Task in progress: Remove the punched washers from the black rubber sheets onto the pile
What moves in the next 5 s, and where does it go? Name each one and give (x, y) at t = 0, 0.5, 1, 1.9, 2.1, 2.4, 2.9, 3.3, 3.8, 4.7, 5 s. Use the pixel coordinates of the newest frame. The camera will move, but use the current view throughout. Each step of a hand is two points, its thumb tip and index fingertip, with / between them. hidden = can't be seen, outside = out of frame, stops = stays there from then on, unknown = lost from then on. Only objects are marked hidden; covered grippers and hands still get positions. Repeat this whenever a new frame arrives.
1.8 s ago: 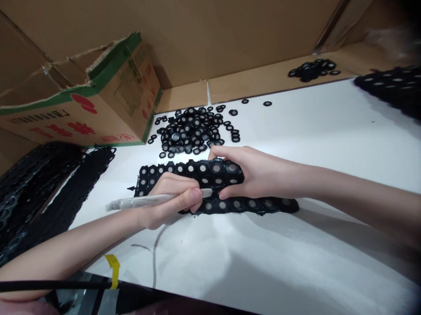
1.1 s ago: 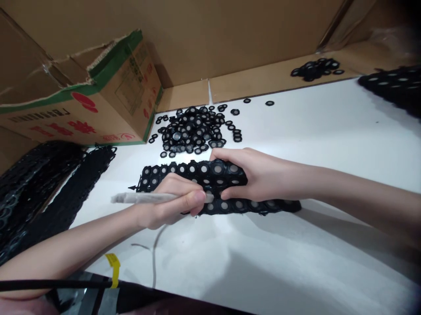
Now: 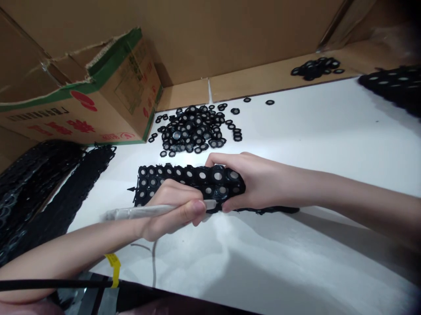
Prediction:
white pen-shaped tool: (161, 210) (164, 208) (165, 206) (164, 172) (165, 172) (165, 173) (168, 177) (157, 186) (164, 187) (158, 200) (159, 202)
left hand: (204, 201)/(192, 230) (208, 200)/(187, 228) (208, 204)/(186, 232) (195, 159)/(190, 182) (196, 160)/(191, 183) (197, 161)/(191, 184) (201, 167)/(192, 189) (197, 172)/(186, 199) (201, 175)/(189, 200) (202, 189)/(187, 217) (201, 191)/(186, 217)
right hand: (223, 206)/(216, 181) (223, 207)/(218, 182) (225, 207)/(221, 183) (218, 164)/(216, 165) (224, 165)/(218, 165) (215, 167)/(213, 166) (215, 165)/(219, 168) (216, 177)/(215, 169) (218, 177)/(216, 172) (220, 195)/(210, 174) (219, 196)/(205, 170)

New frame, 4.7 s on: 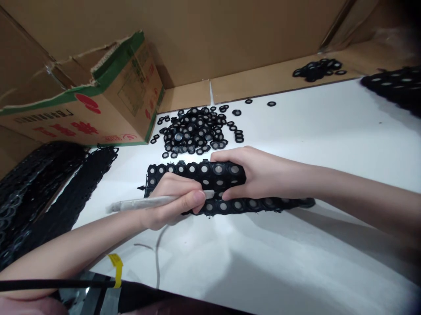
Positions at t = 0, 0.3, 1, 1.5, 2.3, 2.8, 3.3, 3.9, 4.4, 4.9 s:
white pen-shaped tool: (162, 201) (163, 203) (166, 207) (164, 216) (165, 213) (163, 222) (167, 219) (162, 172) (176, 153) (176, 158)
black punched rubber sheet: (226, 187) (226, 187) (226, 186) (226, 190) (226, 190) (226, 190) (227, 191) (229, 171) (236, 179) (237, 178)
left hand: (206, 190)/(190, 218) (205, 192)/(189, 218) (208, 198)/(195, 219) (207, 207)/(191, 237) (207, 206)/(188, 232) (212, 210)/(190, 236) (215, 215)/(191, 239) (197, 161)/(188, 189) (206, 144)/(197, 170) (208, 149)/(199, 173)
right hand: (223, 196)/(212, 175) (221, 197)/(208, 171) (225, 209)/(223, 184) (226, 211)/(216, 186) (226, 212)/(220, 189) (229, 213)/(222, 192) (229, 213)/(223, 191) (215, 159)/(215, 156) (221, 157)/(223, 159) (227, 156)/(226, 158)

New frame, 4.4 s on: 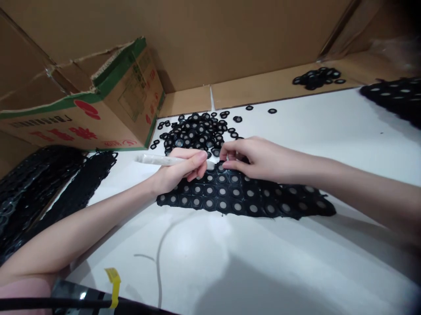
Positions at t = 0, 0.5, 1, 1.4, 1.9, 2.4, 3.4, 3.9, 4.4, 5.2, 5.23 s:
white pen-shaped tool: (177, 162) (177, 167) (177, 168) (174, 180) (174, 180) (177, 184) (168, 202) (168, 204) (173, 205) (165, 208) (165, 208)
left hand: (208, 153)/(199, 180) (210, 158)/(201, 182) (209, 161)/(198, 184) (209, 172)/(197, 198) (209, 172)/(196, 197) (214, 179)/(199, 200) (208, 190)/(193, 217) (209, 192)/(194, 219) (212, 200)/(194, 221) (207, 201)/(189, 230) (208, 202)/(190, 230)
right hand: (223, 166)/(225, 166) (228, 163)/(228, 166) (221, 175)/(220, 167) (221, 178)/(220, 170) (222, 178)/(221, 172) (222, 180)/(220, 174) (225, 194)/(209, 167) (225, 194)/(207, 165) (226, 195)/(207, 168) (226, 209)/(214, 185) (226, 209)/(214, 185)

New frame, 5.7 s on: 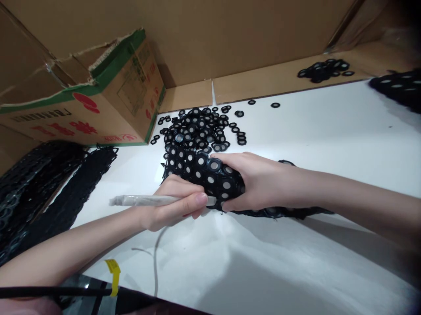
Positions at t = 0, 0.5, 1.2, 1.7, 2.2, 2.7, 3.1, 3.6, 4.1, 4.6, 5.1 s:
white pen-shaped tool: (164, 201) (167, 202) (165, 169) (171, 161) (175, 168) (167, 174) (171, 177) (172, 180) (162, 194) (166, 197) (166, 196)
black punched rubber sheet: (239, 186) (239, 186) (248, 184) (248, 182) (247, 183) (248, 183) (248, 183) (249, 185) stops
left hand: (207, 194)/(190, 223) (211, 203)/(187, 226) (192, 154)/(209, 178) (198, 151)/(203, 170) (209, 159)/(198, 180) (202, 161)/(192, 187) (206, 166)/(196, 191) (208, 172)/(197, 194) (205, 186)/(193, 211) (208, 190)/(191, 214) (206, 188)/(195, 212)
right hand: (226, 205)/(217, 183) (227, 205)/(218, 184) (218, 165)/(220, 163) (219, 161)/(224, 165) (221, 161)/(228, 165) (217, 175)/(220, 166) (217, 175)/(218, 165) (218, 185)/(218, 170) (220, 192)/(215, 171) (221, 192)/(214, 173) (220, 201)/(223, 179)

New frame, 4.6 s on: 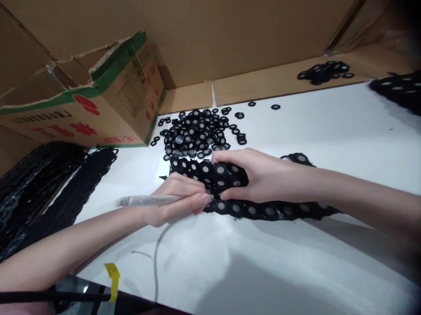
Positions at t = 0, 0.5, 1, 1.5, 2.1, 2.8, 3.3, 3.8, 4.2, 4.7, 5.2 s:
white pen-shaped tool: (166, 199) (166, 198) (155, 209) (162, 208) (173, 207) (163, 178) (166, 181) (160, 182) (159, 198) (162, 199) (162, 203)
black punched rubber sheet: (250, 188) (249, 190) (252, 192) (251, 193) (260, 193) stops
left hand: (209, 193)/(191, 217) (207, 191)/(195, 215) (201, 200)/(188, 230) (208, 202)/(189, 231) (219, 204)/(198, 240) (197, 164)/(189, 190) (200, 168)/(189, 192) (197, 170)/(188, 197) (199, 183)/(189, 209) (203, 186)/(191, 210) (200, 185)/(191, 210)
right hand: (221, 194)/(214, 175) (220, 204)/(223, 182) (221, 207)/(218, 185) (224, 206)/(224, 190) (233, 207)/(219, 178) (215, 168)/(213, 170) (217, 169)/(213, 172) (216, 182)/(216, 174) (221, 184)/(218, 171) (224, 184)/(217, 171) (221, 197)/(212, 172)

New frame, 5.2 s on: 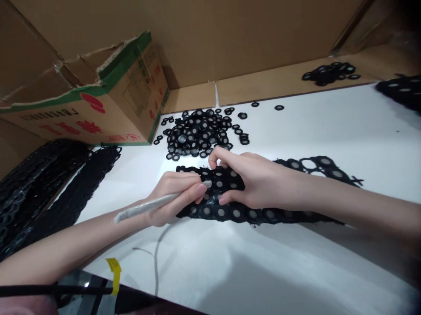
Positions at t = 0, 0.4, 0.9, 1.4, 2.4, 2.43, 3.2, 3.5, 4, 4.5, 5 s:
white pen-shaped tool: (165, 200) (159, 209) (164, 210) (164, 208) (159, 220) (159, 220) (165, 216) (151, 185) (153, 186) (154, 191) (155, 192)
black punched rubber sheet: (262, 192) (261, 193) (261, 192) (261, 193) (260, 196) (260, 196) (268, 200) (267, 197) stops
left hand: (202, 184)/(193, 208) (202, 197)/(191, 222) (208, 203)/(189, 226) (205, 196)/(194, 223) (205, 211)/(189, 235) (205, 210)/(189, 235) (210, 221)/(183, 254) (188, 172)/(178, 200) (190, 172)/(181, 199) stops
right hand: (222, 197)/(214, 172) (221, 199)/(215, 171) (219, 200)/(213, 172) (221, 202)/(214, 178) (224, 214)/(210, 181) (224, 214)/(210, 182) (221, 207)/(213, 178) (207, 175)/(207, 178) stops

